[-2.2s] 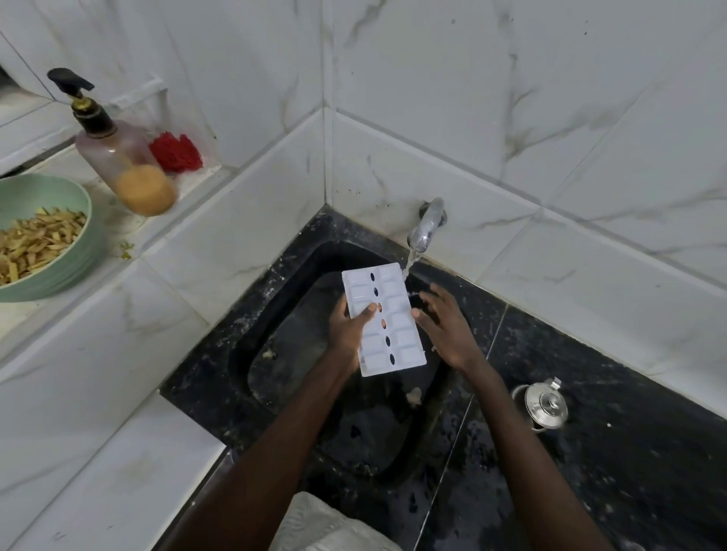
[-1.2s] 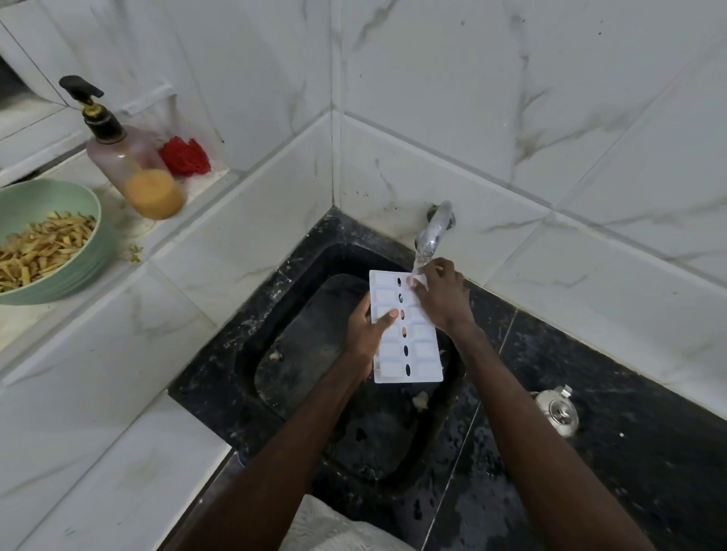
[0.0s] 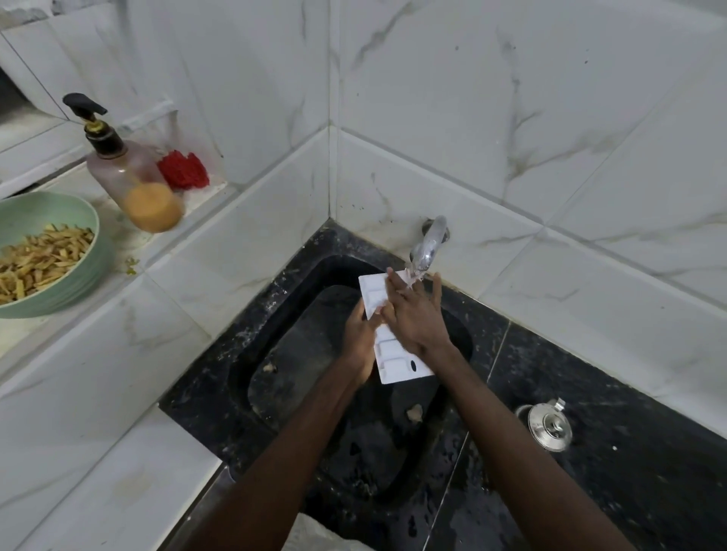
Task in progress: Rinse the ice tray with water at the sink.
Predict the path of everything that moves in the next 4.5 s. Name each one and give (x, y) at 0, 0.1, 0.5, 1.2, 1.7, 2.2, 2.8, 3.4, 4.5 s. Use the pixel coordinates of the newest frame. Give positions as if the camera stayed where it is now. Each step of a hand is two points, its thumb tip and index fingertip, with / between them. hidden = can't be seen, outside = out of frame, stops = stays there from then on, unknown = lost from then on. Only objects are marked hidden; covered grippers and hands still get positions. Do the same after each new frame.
white plastic ice tray: (396, 328) (402, 329) (370, 325) (360, 321) (356, 316) (340, 318) (388, 338) (394, 342) (384, 338)
left hand: (385, 310)/(382, 297) (387, 310)/(387, 300) (356, 316)/(353, 305) (345, 311)/(342, 304) (339, 310)/(332, 304) (336, 307)/(317, 315) (372, 328)/(372, 316) (381, 329)/(379, 314) (372, 329)/(368, 313)
right hand: (385, 300)/(390, 279) (391, 290)/(392, 273) (386, 354)/(378, 343) (385, 361)/(376, 349) (388, 357)/(378, 343) (412, 361)/(409, 347) (399, 318)/(404, 294) (381, 315)/(389, 285) (378, 322)/(391, 291)

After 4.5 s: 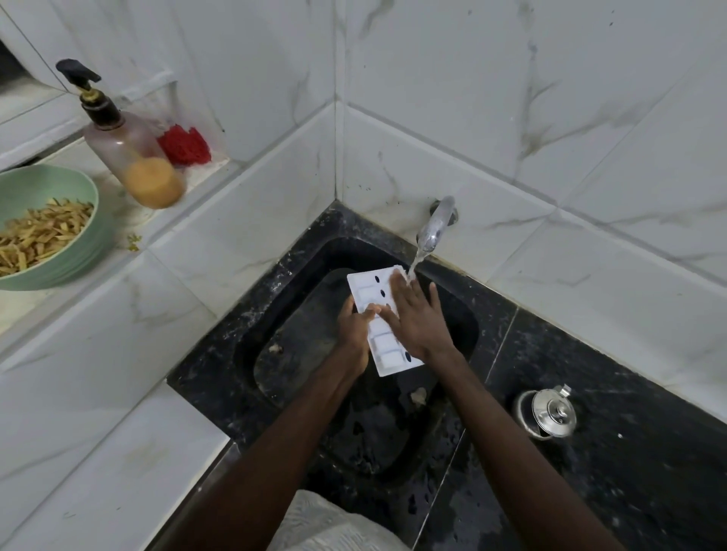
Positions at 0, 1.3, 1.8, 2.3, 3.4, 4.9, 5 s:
white plastic ice tray: (387, 320) (371, 311) (376, 300) (378, 303) (365, 295) (347, 286) (343, 283)
left hand: (376, 311)/(372, 296) (359, 304)/(355, 290) (365, 297)/(356, 283) (367, 298)/(358, 286) (351, 293)/(337, 284) (331, 287)/(321, 285) (337, 284)/(324, 283)
right hand: (382, 304)/(396, 273) (380, 332)/(389, 296) (389, 330)/(391, 302) (397, 320)/(415, 292) (384, 317)/(398, 286) (398, 321)/(417, 303) (396, 315)/(403, 318)

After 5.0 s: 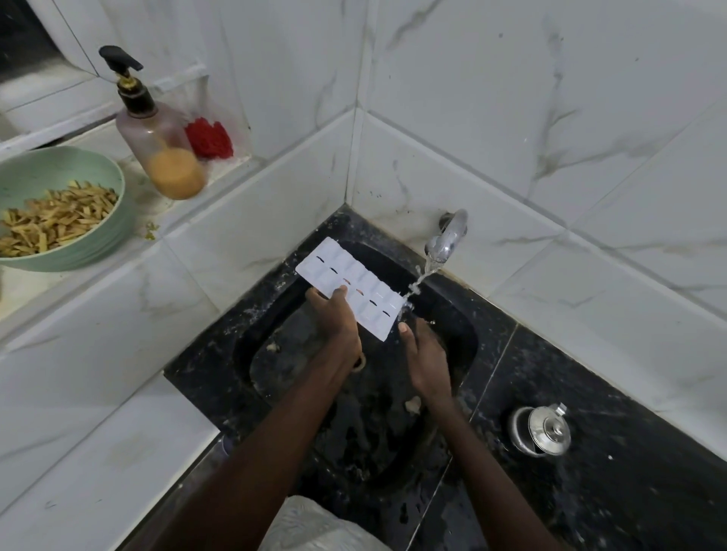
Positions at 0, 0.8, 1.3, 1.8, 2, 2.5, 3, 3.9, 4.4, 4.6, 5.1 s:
white plastic ice tray: (351, 287) (367, 333) (376, 353) (379, 339) (379, 339) (384, 338) (384, 333) (397, 325) (385, 308) (387, 312) (372, 300)
left hand: (345, 288)/(332, 286) (336, 292)/(364, 308) (380, 335)/(382, 330) (373, 322)/(377, 318) (370, 320)/(375, 314) (374, 317)/(376, 309) (370, 316)/(374, 310) (385, 305)/(372, 301) (371, 291)/(361, 284) (373, 293)/(365, 286) (358, 286)/(345, 283)
right hand: (403, 323)/(407, 326) (401, 331)/(397, 312) (405, 318)/(401, 304) (402, 301)/(411, 294) (399, 307)/(406, 291) (398, 314)/(400, 300) (397, 316)/(390, 301) (421, 321)/(414, 303) (423, 318)/(416, 301) (419, 318)/(413, 299) (421, 330)/(423, 304)

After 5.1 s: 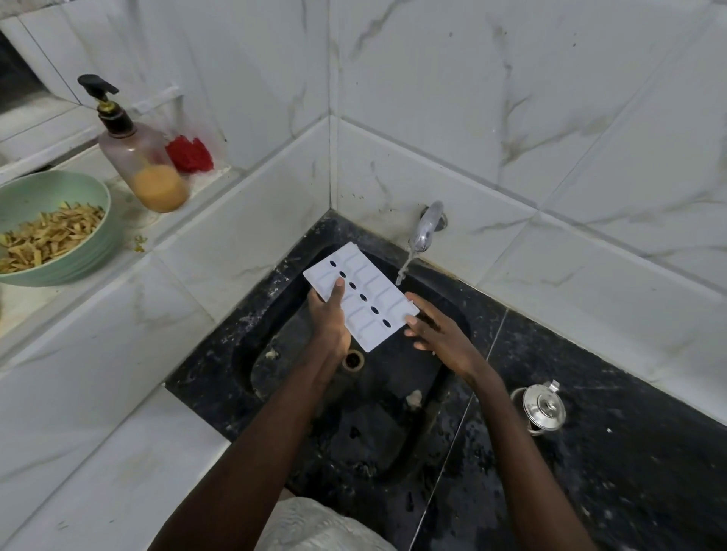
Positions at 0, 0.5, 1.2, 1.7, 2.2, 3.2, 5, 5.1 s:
white plastic ice tray: (360, 295) (348, 290) (354, 290) (355, 291) (360, 292) (371, 304) hidden (343, 318)
left hand: (345, 283)/(333, 282) (335, 288)/(325, 290) (345, 289)/(331, 289) (347, 289)/(333, 287) (350, 285)/(337, 283) (366, 296)/(356, 292) unknown
right hand: (407, 318)/(408, 294) (398, 321)/(407, 292) (389, 323)/(398, 290) (394, 307)/(407, 276) (384, 325)/(392, 287) (385, 309)/(397, 277) unknown

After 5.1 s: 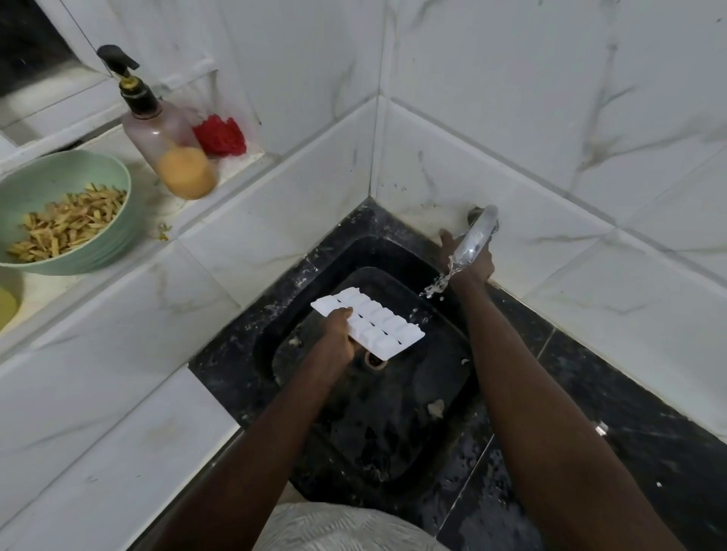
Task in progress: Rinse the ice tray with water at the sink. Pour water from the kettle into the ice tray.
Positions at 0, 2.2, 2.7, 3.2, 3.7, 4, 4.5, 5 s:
white plastic ice tray: (369, 323) (444, 384) (491, 502) (506, 526) (515, 521) stops
small steel kettle: (601, 429) (601, 429) (601, 429) (601, 429) (601, 429) (601, 429) (575, 453) (590, 475)
left hand: (353, 307)/(360, 294) (435, 413)/(441, 399) (485, 544)/(509, 530) (444, 537)/(457, 500) (463, 525)/(453, 479) (456, 538)/(435, 490) outside/(446, 512) outside/(443, 512)
right hand: (445, 229)/(460, 234) (486, 414)/(476, 420) (554, 544)/(551, 535) outside outside (604, 530)/(599, 520) (587, 427)/(596, 448) (616, 467)/(627, 476)

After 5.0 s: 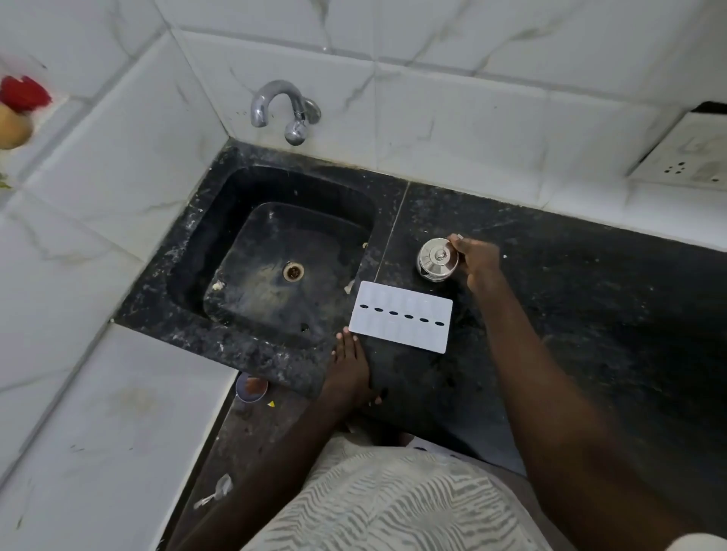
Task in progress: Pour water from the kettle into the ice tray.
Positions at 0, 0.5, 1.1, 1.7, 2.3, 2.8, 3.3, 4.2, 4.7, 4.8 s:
small steel kettle: (437, 260) (458, 271) (459, 271) (454, 274) (455, 273) (456, 274) (455, 274) (441, 271) (434, 269) (434, 268)
left hand: (382, 398)/(349, 335) (383, 411)/(350, 337) stops
right hand: (447, 243)/(454, 245) (465, 251)/(469, 253) (465, 255)/(470, 254) (458, 261)/(463, 260) (457, 262)/(463, 260) (459, 263)/(465, 260) (456, 265)/(463, 260) (443, 260)/(449, 256) (435, 260)/(442, 254) (435, 261)/(441, 255)

